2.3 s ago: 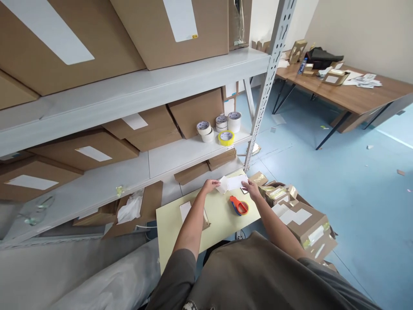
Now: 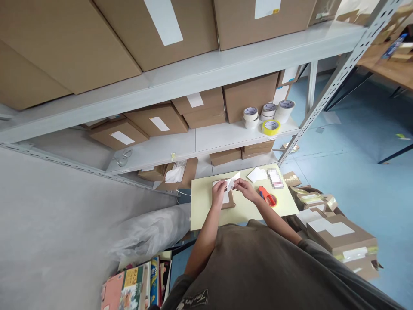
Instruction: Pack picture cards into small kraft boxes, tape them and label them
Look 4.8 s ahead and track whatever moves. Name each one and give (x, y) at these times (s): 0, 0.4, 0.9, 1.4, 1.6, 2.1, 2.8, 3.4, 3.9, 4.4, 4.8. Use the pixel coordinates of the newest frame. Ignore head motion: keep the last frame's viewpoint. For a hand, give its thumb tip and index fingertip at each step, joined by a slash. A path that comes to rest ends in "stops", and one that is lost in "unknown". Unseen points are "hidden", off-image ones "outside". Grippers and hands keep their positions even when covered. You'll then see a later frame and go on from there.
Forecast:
small kraft box: (225, 196) (225, 196) (225, 196) (225, 196) (225, 196) (225, 196) (225, 196) (225, 196) (222, 192) (215, 193) (209, 194)
white adhesive label: (232, 181) (241, 180) (205, 178) (172, 191) (158, 199) (177, 205) (222, 193) (226, 193) (226, 192) (213, 193) hidden
white label backing paper: hidden hidden (233, 176) (189, 184) (175, 177) hidden hidden hidden hidden hidden hidden
left hand: (227, 181)/(229, 182) (241, 184)/(240, 187) (199, 179)/(201, 182) (168, 195)/(171, 196) (157, 204)/(160, 204) (180, 201)/(182, 203) (220, 200)/(218, 200) (226, 203)/(224, 204) (230, 200)/(227, 191) (216, 199)/(213, 194) (203, 205)/(203, 198)
right hand: (234, 185)/(234, 187) (242, 181)/(243, 185) (241, 176)/(245, 180) (188, 182)/(194, 180) (173, 175)/(179, 174) (179, 199)/(183, 203) (226, 198)/(228, 200) (233, 200)/(234, 196) (232, 203)/(230, 194) (222, 204)/(223, 196) (211, 205)/(212, 205)

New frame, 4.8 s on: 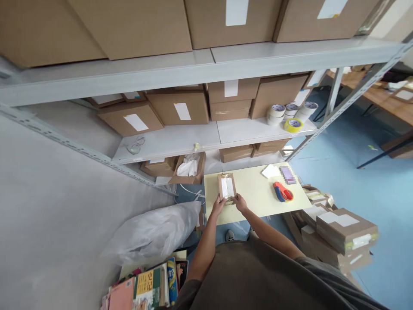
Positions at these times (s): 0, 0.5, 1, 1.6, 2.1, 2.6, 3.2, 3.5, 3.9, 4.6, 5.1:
small kraft box: (227, 188) (258, 181) (321, 209) (405, 291) (375, 289) (355, 281) (355, 281) (355, 281) (355, 281) (355, 281) hidden
orange and blue tape dispenser: (283, 192) (283, 192) (283, 192) (283, 192) (283, 192) (283, 192) (283, 192) (283, 192) (282, 190) (277, 192) (279, 175)
left hand: (228, 198)/(225, 191) (253, 191)/(251, 184) (317, 216)/(313, 205) outside/(408, 286) (389, 297)/(377, 281) (379, 279)/(365, 263) (329, 218)/(324, 210) (279, 189)/(275, 182) (268, 189)/(264, 183) (272, 206)/(265, 201) (275, 183)/(267, 176)
right hand: (233, 198)/(232, 198) (260, 195)/(263, 190) (328, 228)/(329, 225) outside unknown

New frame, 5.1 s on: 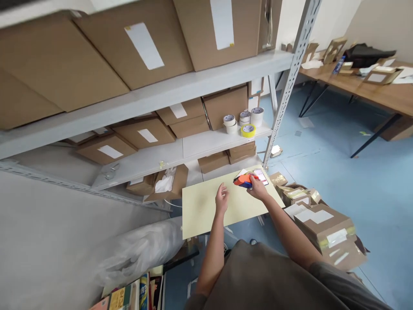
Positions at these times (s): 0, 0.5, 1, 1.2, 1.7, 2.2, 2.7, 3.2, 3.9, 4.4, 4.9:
orange and blue tape dispenser: (245, 180) (229, 178) (217, 180) (215, 181) (222, 168) (221, 146) (217, 141) stops
left hand: (228, 190)/(224, 183) (210, 180)/(213, 181) (190, 178)/(194, 179) (185, 178)/(190, 179) (183, 163)/(187, 163) (196, 171)/(185, 163) (191, 177)/(183, 169) (187, 184)/(185, 179) (163, 238)/(156, 232) outside outside
right hand: (248, 189)/(247, 179) (223, 188)/(227, 179) (207, 190)/(215, 180) (205, 189)/(214, 181) (217, 175)/(223, 168) (220, 152)/(221, 147) (217, 144)/(216, 140) (210, 158)/(207, 150) (189, 202)/(183, 193) (142, 283)/(132, 277) outside

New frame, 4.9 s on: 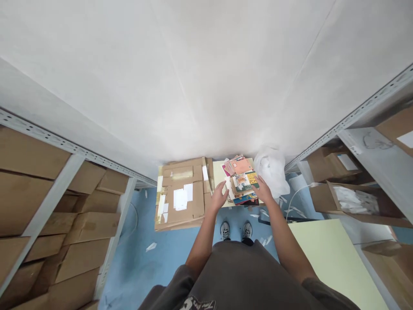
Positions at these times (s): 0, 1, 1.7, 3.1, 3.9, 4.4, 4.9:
green and yellow picture card pack: (243, 183) (240, 180) (296, 201) outside outside outside outside
left hand: (227, 190)/(226, 181) (235, 181)/(230, 181) (283, 205)/(283, 195) outside outside outside outside
right hand: (252, 185)/(253, 176) (246, 184)/(248, 177) (306, 215)/(306, 207) outside outside outside outside

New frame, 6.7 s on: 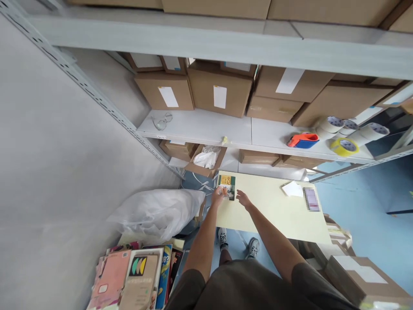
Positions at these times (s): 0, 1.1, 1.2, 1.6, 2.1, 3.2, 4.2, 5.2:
orange and blue tape dispenser: (303, 140) (302, 140) (300, 139) (304, 145) (323, 189) (302, 212) (310, 218) (310, 218)
left hand: (226, 194)/(224, 188) (295, 174)/(284, 164) (292, 175)/(280, 166) (274, 176)/(265, 168) (271, 180)/(267, 174) (283, 206)/(277, 199) (228, 227)/(221, 220) (132, 254)/(133, 248)
right hand: (236, 196)/(234, 190) (310, 147)/(305, 137) (308, 144)/(302, 136) (306, 152)/(303, 148) (323, 197)/(322, 193) (306, 219)/(302, 217) (251, 206)/(248, 194) unknown

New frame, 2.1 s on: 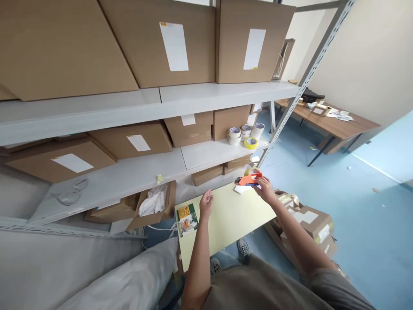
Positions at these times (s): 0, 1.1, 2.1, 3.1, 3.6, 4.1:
orange and blue tape dispenser: (249, 179) (257, 201) (263, 202) stops
white foam wrap sheet: hidden hidden hidden hidden outside (131, 303)
left hand: (214, 194)/(211, 189) (235, 208)/(230, 204) (193, 263)/(187, 261) outside outside outside
right hand: (251, 185)/(250, 183) (261, 205)/(259, 205) (211, 225)/(205, 216) unknown

